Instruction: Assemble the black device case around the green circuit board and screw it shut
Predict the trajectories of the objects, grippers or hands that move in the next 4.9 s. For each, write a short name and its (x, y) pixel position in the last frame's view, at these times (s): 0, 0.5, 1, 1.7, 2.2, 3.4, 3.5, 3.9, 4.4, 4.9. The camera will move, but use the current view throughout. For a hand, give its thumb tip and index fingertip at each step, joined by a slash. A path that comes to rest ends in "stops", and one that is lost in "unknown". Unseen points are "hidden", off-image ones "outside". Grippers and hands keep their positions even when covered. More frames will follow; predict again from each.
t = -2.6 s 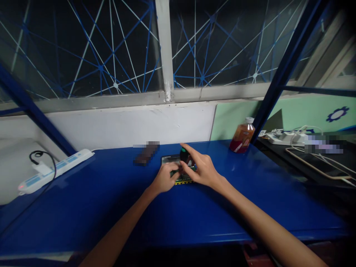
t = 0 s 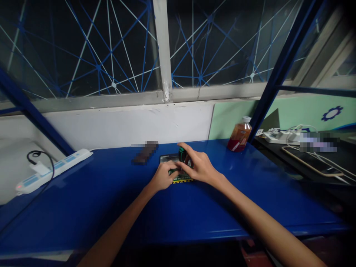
black and green screwdriver: (181, 157) (181, 157) (207, 140) (206, 141) (207, 139) (198, 145) stops
left hand: (182, 171)/(184, 173) (182, 171)/(184, 171) (188, 184)/(188, 171) (186, 182)/(186, 173) (187, 179)/(187, 172) (185, 170)/(186, 171) stops
right hand: (181, 163)/(178, 145) (179, 164)/(178, 145) (204, 141)/(206, 128) (203, 143)/(205, 131) (204, 141)/(207, 128) (195, 145)/(200, 131) (195, 145)/(200, 131) (194, 146)/(200, 131) stops

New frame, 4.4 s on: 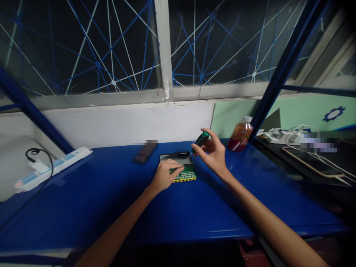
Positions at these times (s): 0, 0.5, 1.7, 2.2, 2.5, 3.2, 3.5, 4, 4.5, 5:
black and green screwdriver: (198, 144) (198, 145) (197, 146) (196, 146) (195, 146) (193, 146) stops
right hand: (194, 146)/(201, 130) (193, 148)/(200, 132) (193, 148)/(196, 134) (193, 149)/(195, 135) (192, 150)/(194, 135) (192, 149)/(192, 134) stops

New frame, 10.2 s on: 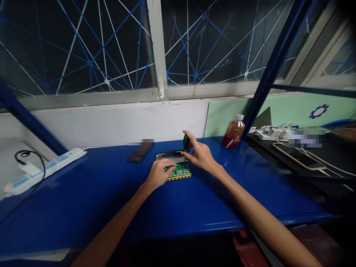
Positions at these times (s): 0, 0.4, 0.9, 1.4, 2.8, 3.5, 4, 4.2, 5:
left hand: (175, 167)/(178, 167) (175, 167)/(177, 168) (175, 167)/(177, 169) (175, 165)/(176, 167) (175, 162)/(172, 170) stops

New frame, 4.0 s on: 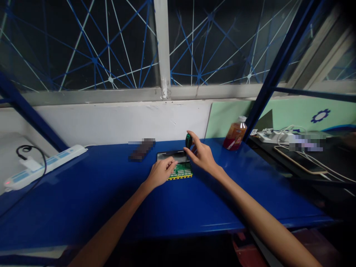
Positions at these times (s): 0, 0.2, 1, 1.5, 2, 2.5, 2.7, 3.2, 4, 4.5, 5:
left hand: (177, 162)/(173, 170) (177, 162)/(173, 170) (177, 163)/(173, 171) (177, 163)/(174, 171) (178, 164)/(174, 171) (177, 167)/(176, 169) (178, 167)/(177, 168) (177, 165)/(177, 166) (178, 165)/(178, 160) stops
right hand: (187, 149)/(188, 132) (188, 149)/(190, 131) (186, 151)/(188, 132) (188, 150)/(189, 131) (189, 150)/(188, 131) (188, 150)/(189, 132) (189, 148)/(191, 130) (190, 143)/(199, 126) stops

